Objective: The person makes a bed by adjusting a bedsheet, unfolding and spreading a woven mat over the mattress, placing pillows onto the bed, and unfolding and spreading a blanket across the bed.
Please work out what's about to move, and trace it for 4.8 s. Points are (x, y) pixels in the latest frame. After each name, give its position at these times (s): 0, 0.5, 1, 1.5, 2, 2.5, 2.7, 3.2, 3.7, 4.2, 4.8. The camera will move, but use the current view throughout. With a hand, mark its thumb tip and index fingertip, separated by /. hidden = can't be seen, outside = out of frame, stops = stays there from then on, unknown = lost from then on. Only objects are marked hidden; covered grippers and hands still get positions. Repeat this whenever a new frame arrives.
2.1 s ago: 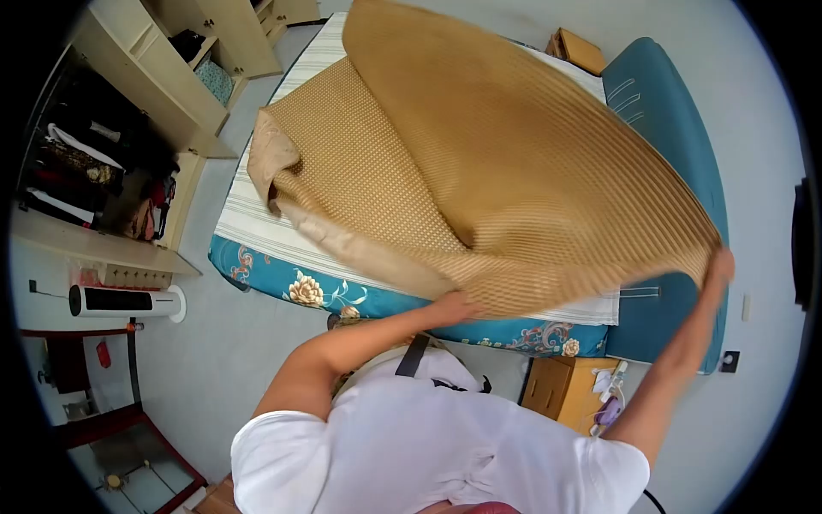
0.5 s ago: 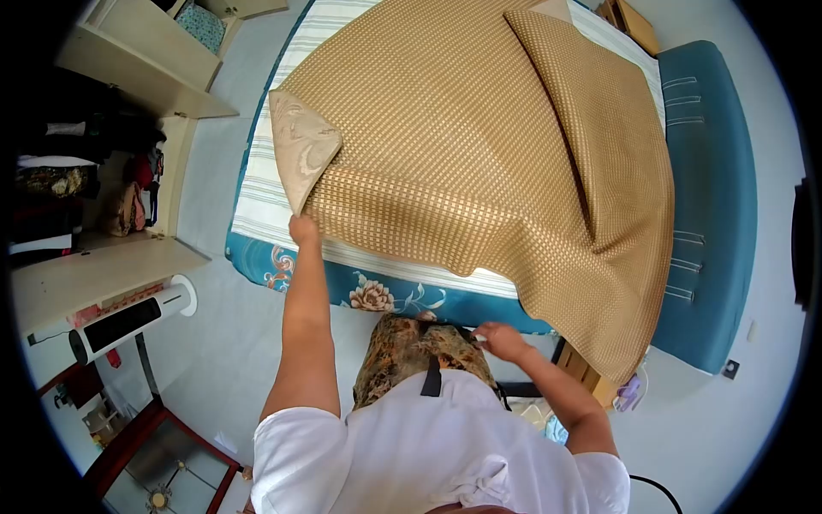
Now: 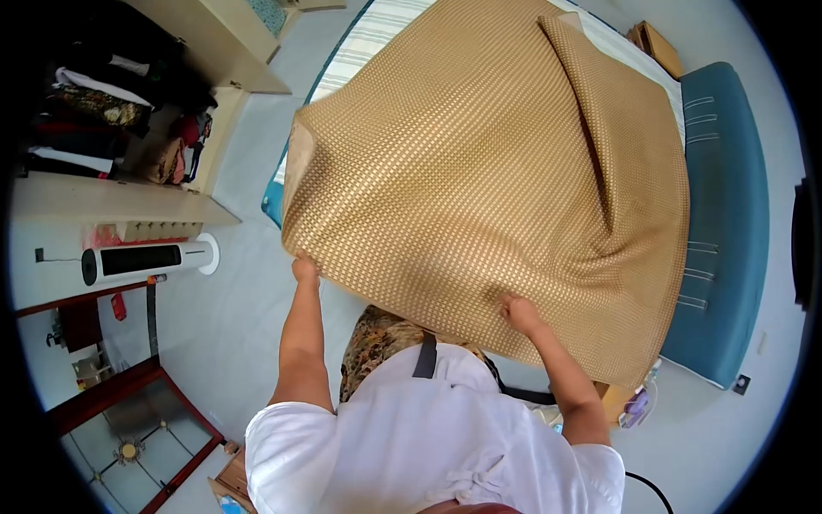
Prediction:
tan woven mat: (495, 186) (476, 213) (382, 196) (334, 123) (308, 70) (330, 22) (345, 23) (393, 5) outside outside outside
left hand: (300, 247)/(311, 255) (341, 259)/(334, 244) (260, 271)/(265, 260) (204, 202)/(212, 200) (227, 123)/(235, 140) (231, 118)/(240, 122) (235, 128)/(247, 128) (303, 44)/(304, 59) outside/(400, 5) outside (412, 9)/(410, 20)
right hand: (503, 309)/(499, 300) (372, 294)/(376, 268) (283, 200)/(294, 197) (245, 213)/(258, 217) (217, 188)/(224, 188) (235, 100)/(250, 93) (263, 92)/(281, 73) (275, 73)/(279, 80) (263, 28)/(261, 28) outside outside

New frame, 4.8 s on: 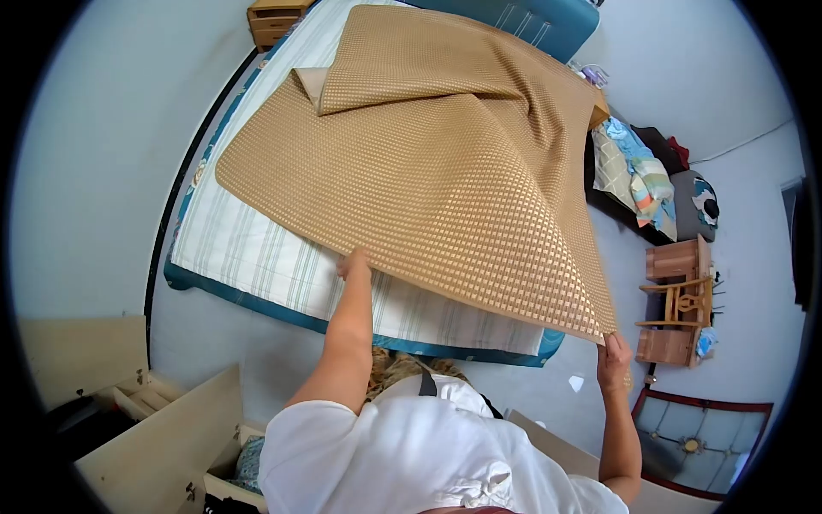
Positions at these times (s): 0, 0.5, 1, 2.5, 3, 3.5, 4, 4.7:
tan woven mat: (437, 154) (460, 192) (404, 227) (303, 181) (266, 153) (217, 140) (205, 132) (227, 122)
left hand: (347, 247)/(355, 251) (316, 246)/(323, 257) (327, 334)/(331, 341) (180, 289)/(182, 304) (180, 269)/(180, 274) (170, 269)/(180, 272) (141, 253)/(151, 250) (131, 171)/(137, 172)
right hand: (602, 343)/(605, 343) (570, 371)/(572, 369) (537, 363)/(539, 363) (312, 328)/(312, 326) (189, 258)/(202, 253) (138, 205)/(166, 197) (156, 205)/(160, 209) (141, 228)/(146, 226)

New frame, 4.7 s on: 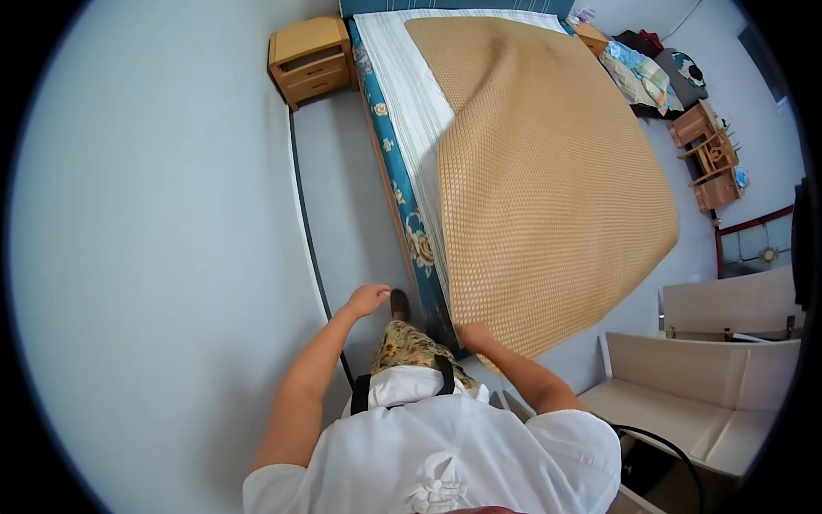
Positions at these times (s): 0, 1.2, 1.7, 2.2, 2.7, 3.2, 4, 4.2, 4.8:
tan woven mat: (546, 173) (532, 142) (532, 142) (532, 142) (494, 55) (482, 51) (474, 67) (464, 58) (446, 51)
left hand: (388, 295)/(388, 291) (306, 71)/(306, 76) (353, 24)/(353, 27) (387, 21)/(386, 24) (420, 20)/(415, 23) outside (373, 8)/(372, 8) (371, 8)/(370, 9) (374, 8)/(384, 9)
right hand: (462, 336)/(458, 331) (398, 139)/(399, 143) (414, 77)/(414, 80) (425, 65)/(427, 72) (443, 74)/(439, 74) (400, 62)/(393, 63) (365, 69)/(360, 70) (365, 67)/(362, 65) (372, 67)/(369, 67)

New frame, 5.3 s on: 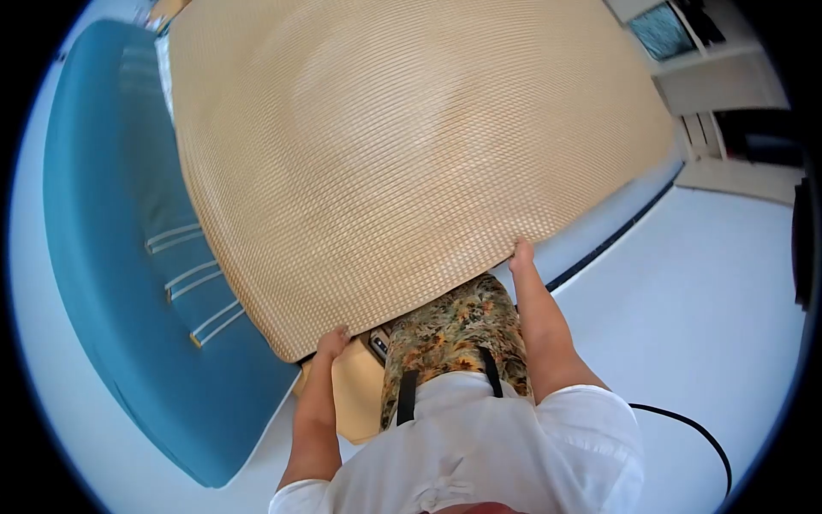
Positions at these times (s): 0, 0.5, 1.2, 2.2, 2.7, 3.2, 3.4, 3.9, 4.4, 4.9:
tan woven mat: (398, 128) (410, 57) stops
left hand: (349, 336)/(345, 326) (460, 284)/(452, 271) (565, 220)/(555, 212) (678, 152)/(668, 146) (685, 117)/(677, 113) (699, 108)/(692, 104) (689, 113)/(681, 110) (658, 59)/(650, 58) outside outside
right hand: (520, 235)/(517, 235) (606, 198)/(599, 196) (675, 209)/(669, 208) (725, 184)/(721, 182) (728, 148)/(725, 147) (713, 102)/(711, 103) (700, 73)/(697, 73) (670, 20)/(666, 19) outside outside

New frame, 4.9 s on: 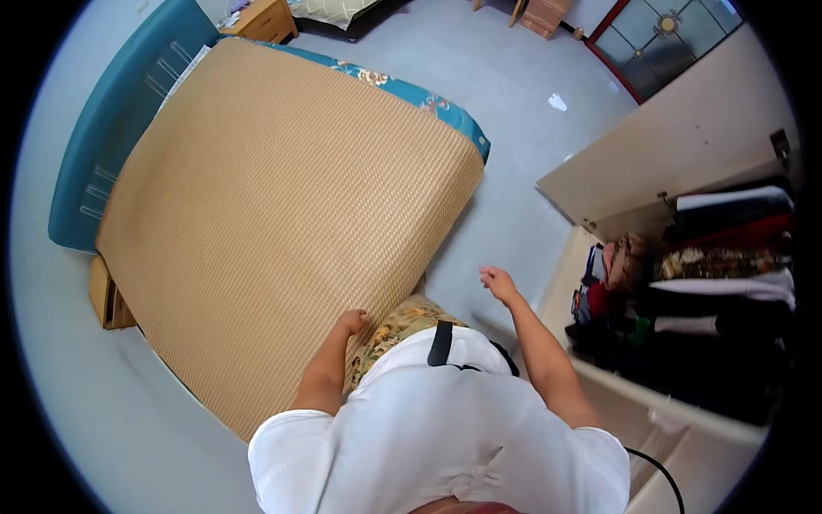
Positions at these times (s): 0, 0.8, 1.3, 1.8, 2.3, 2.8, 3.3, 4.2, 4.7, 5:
tan woven mat: (276, 212) (276, 212) (276, 212) (335, 92) (345, 81) (248, 220) stops
left hand: (366, 318)/(363, 313) (444, 151)/(441, 145) (435, 116)/(436, 115) (403, 101)/(400, 102) (382, 75)/(379, 77) (450, 113)/(443, 116) (488, 94)/(481, 98) (349, 17)/(343, 23) (362, 40)/(359, 47) (337, 43)/(336, 50)
right hand: (483, 276)/(479, 271) (509, 161)/(505, 162) (477, 145)/(474, 139) (467, 139)/(470, 141) (456, 111)/(460, 113) (480, 73)/(480, 77) (539, 46)/(538, 47) outside outside outside

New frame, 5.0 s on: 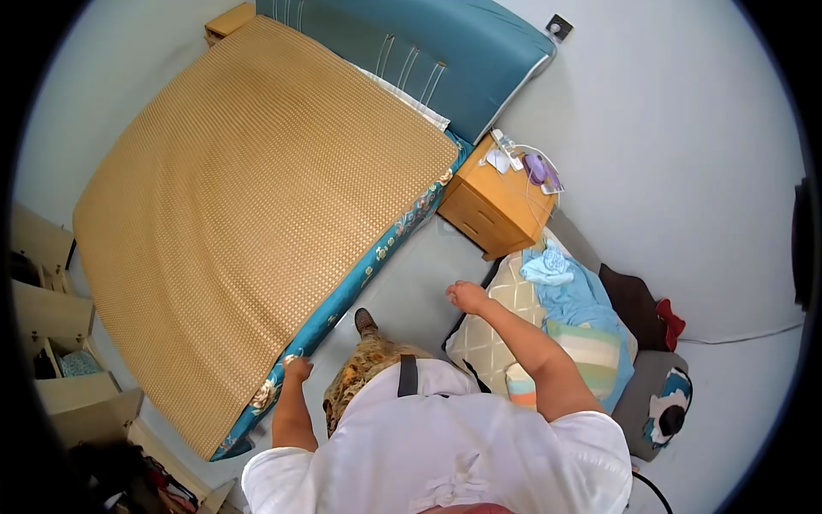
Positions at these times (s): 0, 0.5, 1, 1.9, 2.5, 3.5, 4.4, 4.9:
tan woven mat: (244, 206) (244, 206) (290, 159) (289, 177) (308, 166) (325, 156) (316, 144) (304, 145)
left hand: (313, 364)/(309, 359) (351, 275)/(346, 274) (355, 257)/(354, 266) (370, 246)/(378, 247) (368, 246)/(377, 247) (385, 217)/(380, 218) (350, 164)/(335, 165) (350, 167)/(334, 169)
right hand: (454, 298)/(450, 292) (460, 213)/(457, 208) (453, 159)/(452, 147) (460, 140)/(455, 136) (456, 143)/(451, 141) (419, 116)/(411, 105) (378, 99)/(377, 87) (362, 88)/(364, 78)

